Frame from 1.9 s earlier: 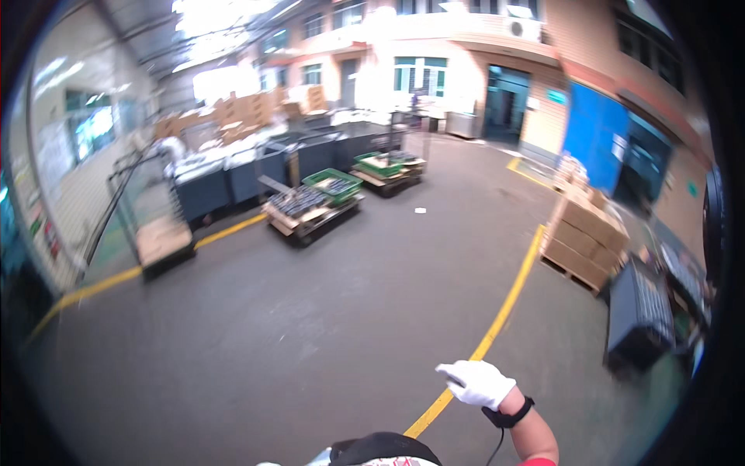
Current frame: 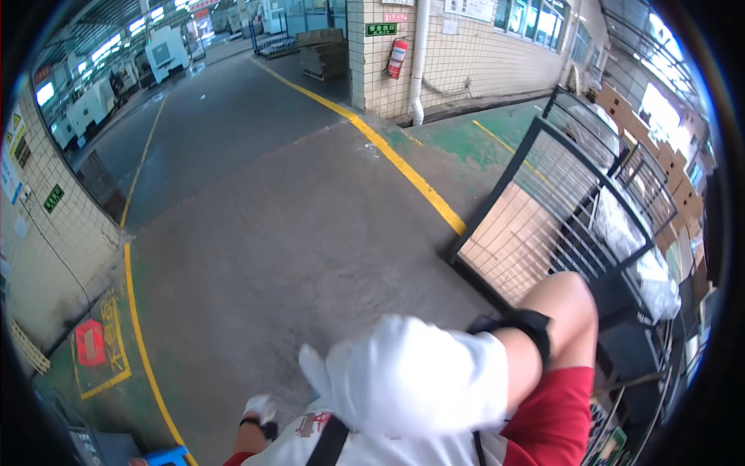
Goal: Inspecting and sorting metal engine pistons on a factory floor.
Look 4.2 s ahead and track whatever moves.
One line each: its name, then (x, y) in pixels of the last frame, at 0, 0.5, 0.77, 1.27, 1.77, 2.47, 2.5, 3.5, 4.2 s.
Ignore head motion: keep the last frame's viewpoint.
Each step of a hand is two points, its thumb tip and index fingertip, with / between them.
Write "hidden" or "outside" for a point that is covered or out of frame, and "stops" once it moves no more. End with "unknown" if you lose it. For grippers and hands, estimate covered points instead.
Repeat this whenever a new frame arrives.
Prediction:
wire-sided platform cart: (547, 216) (547, 216) (547, 216) (547, 216) (547, 216) (547, 216) (547, 216) (537, 211) (525, 225)
left hand: (285, 389)/(281, 387) (280, 253)/(278, 252) (295, 195)/(292, 195) (367, 155)/(367, 155) (415, 102)/(412, 101) (472, 103)/(471, 105) (474, 102)/(473, 104) (562, 138)/(567, 142) (593, 162)/(594, 161)
right hand: (357, 420)/(336, 399) (398, 161)/(409, 162) (427, 156)/(435, 165) (437, 91)/(439, 94) (476, 75)/(481, 80) (534, 90)/(543, 93) (536, 92)/(545, 95) (550, 111)/(554, 112) (542, 121)/(542, 119)

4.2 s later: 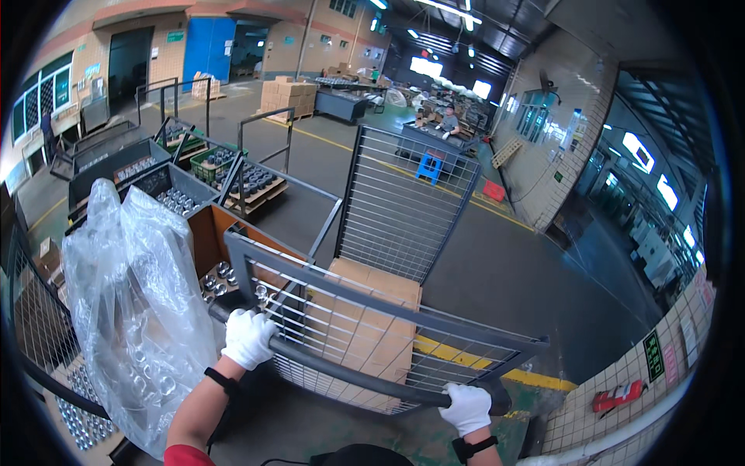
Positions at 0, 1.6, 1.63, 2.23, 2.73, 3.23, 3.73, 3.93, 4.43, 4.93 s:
wire-sided platform cart: (367, 309) (395, 203) (395, 201) (390, 179) (394, 165) (389, 154) (387, 144) (388, 142) (384, 131) (384, 128)
left hand: (274, 338)/(272, 334) (383, 177)/(384, 176) (383, 175)/(384, 174) (381, 154)/(381, 153) (394, 145)/(394, 144) (396, 138)/(396, 136) (397, 131)/(397, 131) (393, 131)/(394, 128) (406, 127)/(405, 123) (407, 126)/(407, 125)
right hand: (442, 398)/(448, 394) (457, 194)/(458, 193) (456, 192)/(457, 190) (440, 165)/(442, 165) (440, 153)/(441, 154) (433, 142)/(433, 142) (427, 134)/(427, 134) (422, 131)/(422, 131) (411, 126)/(411, 126) (420, 111)/(418, 107)

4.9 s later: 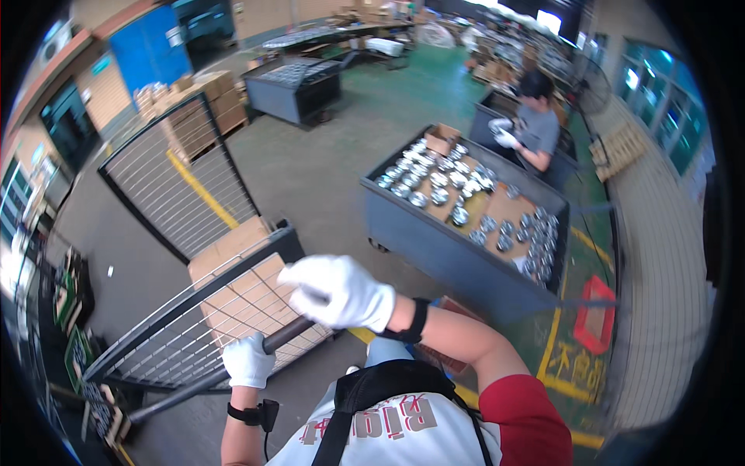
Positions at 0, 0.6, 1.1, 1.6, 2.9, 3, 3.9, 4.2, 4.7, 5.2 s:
wire-sided platform cart: (233, 291) (236, 254) (260, 286) (291, 306) (279, 303) stops
shiny metal piston: hidden hidden hidden hidden (481, 206) (481, 206) (476, 188) (395, 220) (384, 248) (385, 247)
left hand: (266, 349)/(260, 349) (352, 294)/(330, 316) (339, 291)/(335, 301) (356, 244)/(354, 264) (342, 371)/(328, 372) (345, 366)/(332, 367) (337, 278)/(329, 285) (385, 229)/(380, 226) (324, 328)/(326, 333) (345, 337)/(345, 342)
right hand: (300, 300)/(287, 272) (306, 252)/(280, 246) (326, 247)/(313, 245) (430, 265)/(438, 264) (479, 236)/(477, 238) (487, 231)/(486, 235) (477, 193)/(478, 178) (405, 221)/(388, 207) (391, 249)/(374, 239) (390, 248)/(377, 236)

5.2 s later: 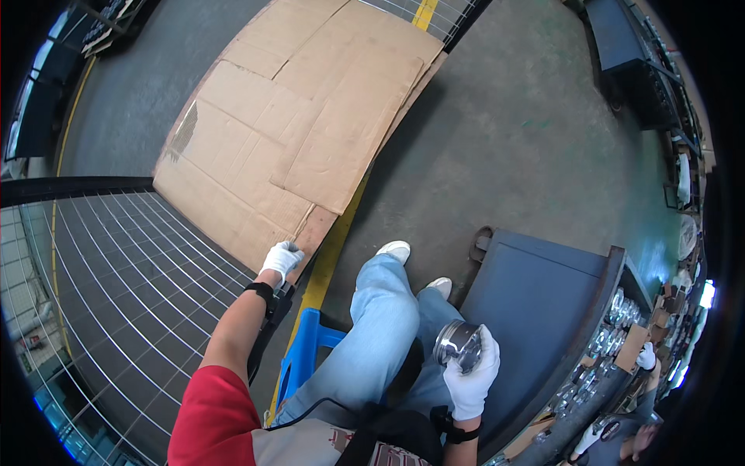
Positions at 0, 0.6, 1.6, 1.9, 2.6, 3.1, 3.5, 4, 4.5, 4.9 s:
flat brown cardboard sheet: (343, 130) (354, 129) (317, 179) (314, 178) (323, 179) (320, 171) (313, 166) (303, 159) stops
left hand: (301, 254)/(296, 253) (336, 209)/(333, 213) (308, 272)/(300, 278) (296, 232)/(282, 205) (308, 216)/(302, 181) (306, 218)/(320, 196) (298, 219)/(299, 187) (269, 197)/(265, 167) (268, 200)/(263, 190) (257, 185)/(232, 147)

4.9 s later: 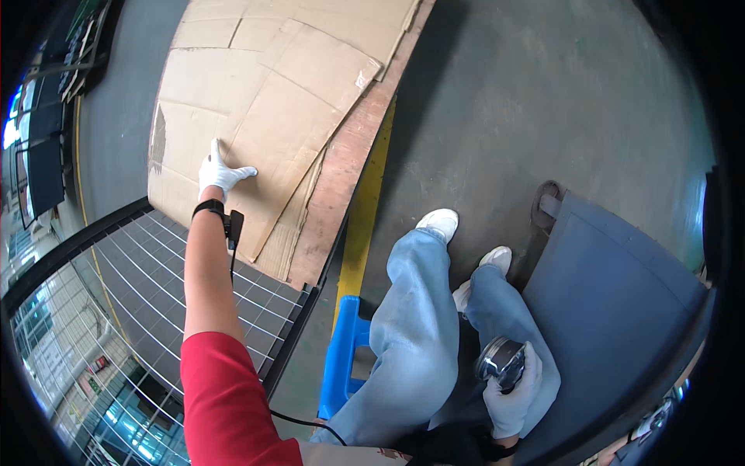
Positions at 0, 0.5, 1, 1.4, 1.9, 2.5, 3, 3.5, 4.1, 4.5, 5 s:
flat brown cardboard sheet: (291, 134) (308, 157) (309, 163) (296, 200) stops
shiny metal piston: (502, 362) (500, 359) (502, 355) (507, 343) (340, 242) (276, 256) (296, 267) stops
shiny metal piston: hidden hidden hidden hidden hidden hidden (526, 431) (526, 431) (531, 440) (553, 443) (548, 452)
left hand: (252, 174)/(214, 139) (277, 198)/(238, 166) (291, 203)/(266, 160) (510, 375)/(516, 314) (301, 215)/(308, 201) (264, 258)/(265, 255) (297, 137)/(288, 112) outside outside unknown
right hand: (497, 381)/(529, 345) (496, 377)/(526, 340) (497, 373)/(536, 345) (501, 363)/(548, 341) (500, 346)/(532, 326) (493, 343)/(519, 322) (474, 435)/(481, 414) outside (523, 436)/(531, 428) (554, 431)/(567, 426) (515, 440)/(525, 436)

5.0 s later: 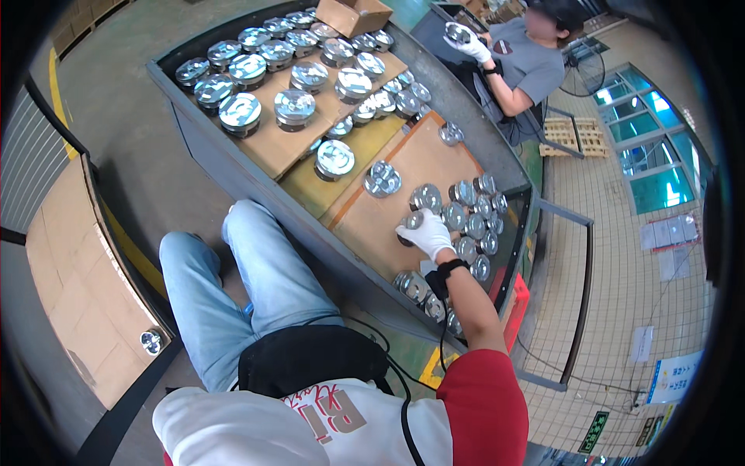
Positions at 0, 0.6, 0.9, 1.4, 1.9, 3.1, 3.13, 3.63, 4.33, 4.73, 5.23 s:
shiny metal piston: (413, 226) (330, 191) (227, 264) (207, 259) (210, 271) (195, 292) (194, 294) (188, 296) (201, 284) (198, 290) (192, 282)
left hand: outside (244, 345)/(253, 319) (175, 267)/(200, 236) (174, 262)/(197, 239) (173, 271)/(196, 245) (156, 258)/(195, 249) (155, 262)/(195, 258) (130, 270)/(189, 249) (134, 278)/(149, 245) (142, 264)/(186, 224) (129, 275)/(166, 241)
right hand: (400, 225)/(417, 212) (390, 139)/(307, 157) (223, 310)/(184, 211) (244, 253)/(229, 239) (239, 253)/(224, 247) (218, 316)/(198, 256) (219, 318)/(198, 256) (222, 312)/(185, 257) (227, 296)/(198, 259) (223, 298)/(193, 249) (210, 310)/(190, 242)

